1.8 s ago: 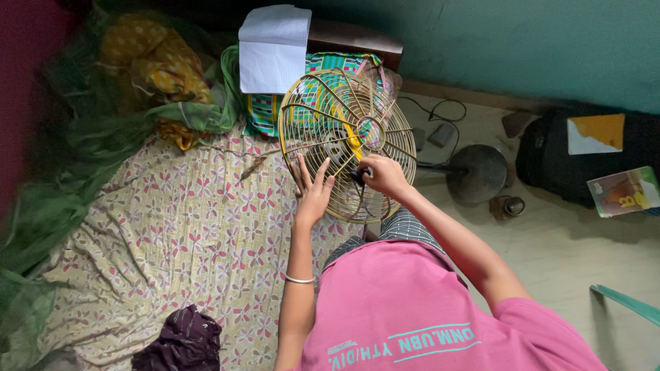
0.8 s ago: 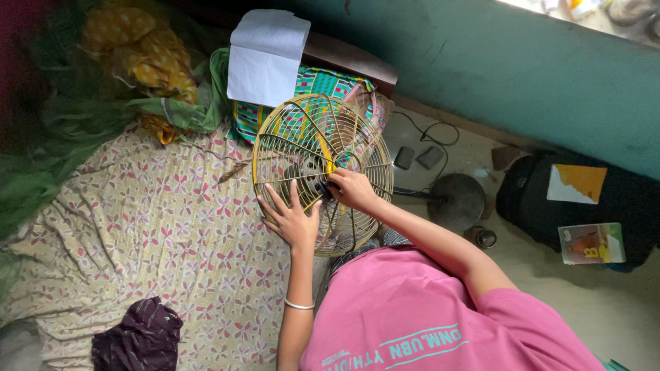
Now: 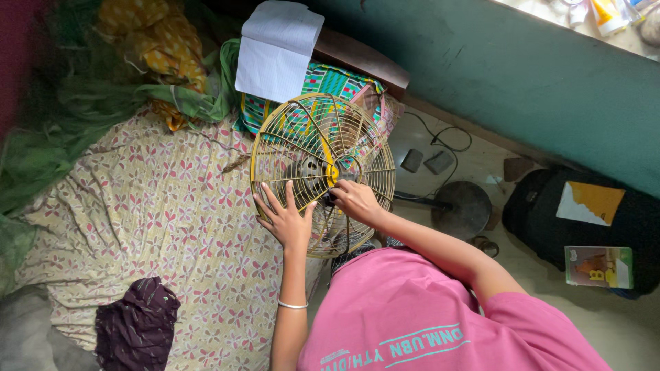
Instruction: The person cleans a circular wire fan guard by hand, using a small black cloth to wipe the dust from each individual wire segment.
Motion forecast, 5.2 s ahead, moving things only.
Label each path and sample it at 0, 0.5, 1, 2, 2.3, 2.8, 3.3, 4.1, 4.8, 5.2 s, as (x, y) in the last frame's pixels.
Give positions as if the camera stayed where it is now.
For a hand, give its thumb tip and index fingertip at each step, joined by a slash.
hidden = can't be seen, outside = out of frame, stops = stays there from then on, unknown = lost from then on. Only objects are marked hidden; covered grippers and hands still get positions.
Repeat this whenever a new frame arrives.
small black cloth: (330, 199) (328, 198) (330, 195) (332, 189) (339, 179) (340, 195) (312, 197) (300, 214) (312, 230) (312, 227)
fan with circular wire guard: (323, 174) (323, 173) (325, 170) (329, 153) stops
left hand: (315, 203)/(288, 181) (310, 206)/(289, 180) (303, 211)/(293, 178) (307, 198)/(301, 165) (294, 203)/(301, 169) (292, 202)/(299, 168) (292, 203)/(300, 171) (293, 196)/(298, 176) (308, 223)/(310, 218) (308, 218)/(308, 216)
right hand: (336, 201)/(333, 192) (337, 199)/(329, 195) (329, 199)/(326, 192) (342, 194)/(333, 184) (349, 185)/(340, 175) (346, 196)/(339, 193) (317, 207)/(309, 196) (310, 226)/(303, 217) (309, 229)/(318, 222) (319, 231)/(316, 223)

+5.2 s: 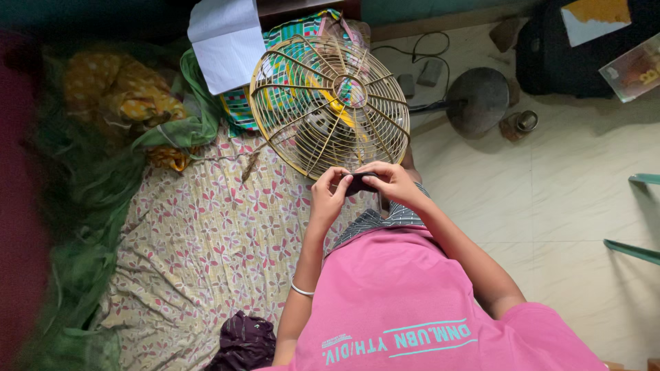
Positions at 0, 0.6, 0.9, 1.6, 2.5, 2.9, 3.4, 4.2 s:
small black cloth: (358, 182) (395, 156) (400, 111) (401, 130) (401, 137) (400, 141) (404, 151) (396, 139)
fan with circular wire guard: (330, 109) (330, 109) (332, 100) (331, 110) (327, 130) stops
left hand: (349, 176)/(347, 174) (366, 154)/(366, 147) (374, 108)/(363, 92) (371, 107)/(360, 115) (361, 136)/(355, 140) (361, 144)/(354, 147) stops
right hand: (367, 182)/(359, 176) (399, 156)/(396, 152) (405, 120)/(403, 108) (404, 132)/(400, 124) (408, 137)/(400, 129) (406, 140)/(403, 137) (403, 153)/(401, 147) (403, 141)/(398, 135)

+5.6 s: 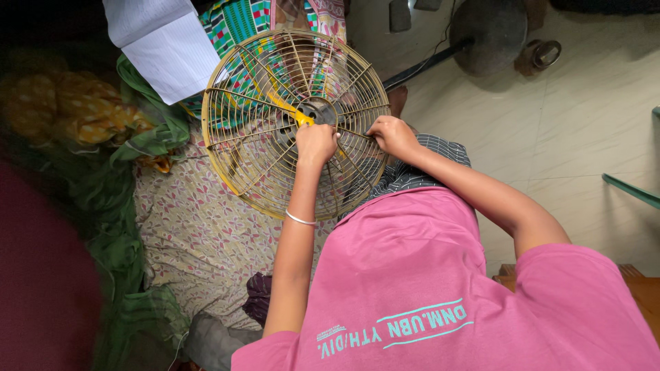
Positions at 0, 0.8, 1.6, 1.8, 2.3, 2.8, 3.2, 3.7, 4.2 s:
small black cloth: (373, 137) (362, 117) (364, 122) (375, 113) (343, 119) (342, 117) (342, 117) (328, 137) (324, 138)
fan with circular wire guard: (297, 124) (299, 122) (298, 122) (298, 122) (297, 119) (298, 122) (298, 122) (280, 126) (280, 123)
left hand: (337, 134)/(332, 138) (341, 133)/(334, 137) (340, 131)/(333, 135) (340, 131)/(333, 135) (337, 126)/(331, 131) (337, 127)/(331, 130) (337, 123)/(330, 125) (314, 132)/(315, 123) (311, 126)/(312, 121)
right hand: (377, 134)/(371, 131) (369, 117)/(362, 116) (367, 121)/(361, 118) (378, 111)/(372, 105) (351, 122)/(342, 116) (351, 117)/(343, 114) (350, 112)/(343, 111) (338, 137)/(331, 130) (329, 135)/(322, 131)

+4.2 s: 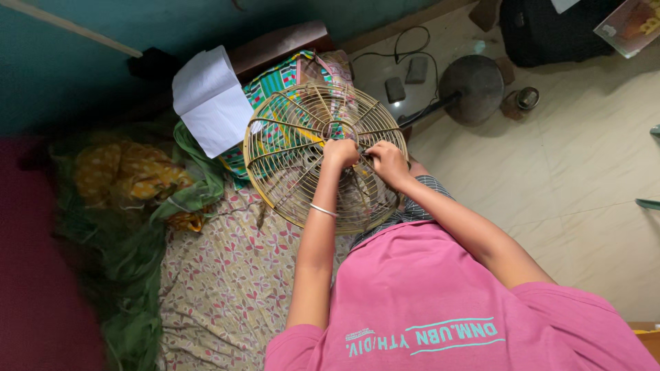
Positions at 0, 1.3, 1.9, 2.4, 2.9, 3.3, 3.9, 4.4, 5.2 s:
small black cloth: (369, 157) (368, 158) (381, 167) (379, 166) (386, 172) (393, 159) (402, 164) (396, 186) (408, 178)
left hand: (354, 158)/(353, 156) (351, 155)/(352, 154) (349, 155)/(352, 153) (348, 154)/(351, 154) (348, 154)/(350, 154) (347, 155)/(350, 155) (347, 155)/(349, 154) (354, 165)/(348, 145) (362, 209)/(350, 160)
right hand: (373, 154)/(367, 151) (376, 161)/(369, 156) (387, 170)/(380, 166) (387, 175)/(383, 171) (393, 174)/(388, 170) (399, 164)/(395, 160) (407, 165)/(403, 162) (394, 194)/(397, 187) (408, 181)/(410, 178)

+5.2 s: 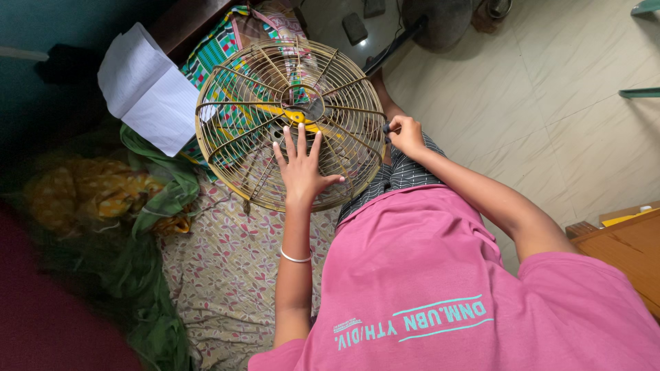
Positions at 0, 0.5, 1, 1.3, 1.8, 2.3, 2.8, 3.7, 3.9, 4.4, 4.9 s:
small black cloth: (389, 129) (367, 165) (376, 159) (334, 119) (350, 132) (372, 151) (383, 148) (327, 125) (324, 131) (335, 136) (340, 135)
left hand: (343, 182)/(317, 132) (344, 178)/(318, 134) (324, 159)/(304, 140) (310, 152)/(294, 137) (305, 140)/(294, 130) stops
right hand: (390, 133)/(390, 129) (373, 170)/(368, 165) (377, 156)/(373, 152) (336, 114)/(329, 109) (353, 135)/(353, 129) (376, 152)/(376, 146) (386, 151)/(384, 142) (329, 122)/(326, 120) (325, 130)/(321, 126) (340, 137)/(337, 132) (343, 137)/(340, 132)

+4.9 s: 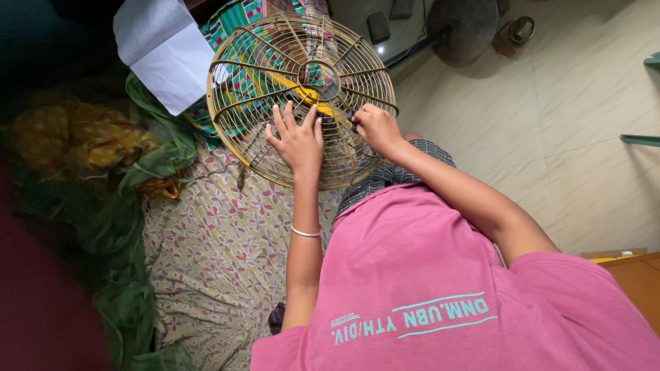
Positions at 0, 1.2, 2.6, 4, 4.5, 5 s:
small black cloth: (355, 123) (372, 137) (385, 110) (370, 86) (388, 98) (378, 62)
fan with circular wire guard: (301, 101) (303, 105) (305, 98) (310, 70) (309, 65) (295, 75)
left hand: (317, 119)/(312, 108) (316, 121)/(312, 110) (317, 118)/(313, 107) (339, 64)/(333, 78) (336, 64)/(330, 78) (332, 69)/(327, 82)
right hand: (357, 125)/(355, 120) (376, 142)/(372, 136) (392, 118)/(386, 114) (372, 88)/(372, 85) (393, 102)/(393, 97) (383, 64)/(380, 55)

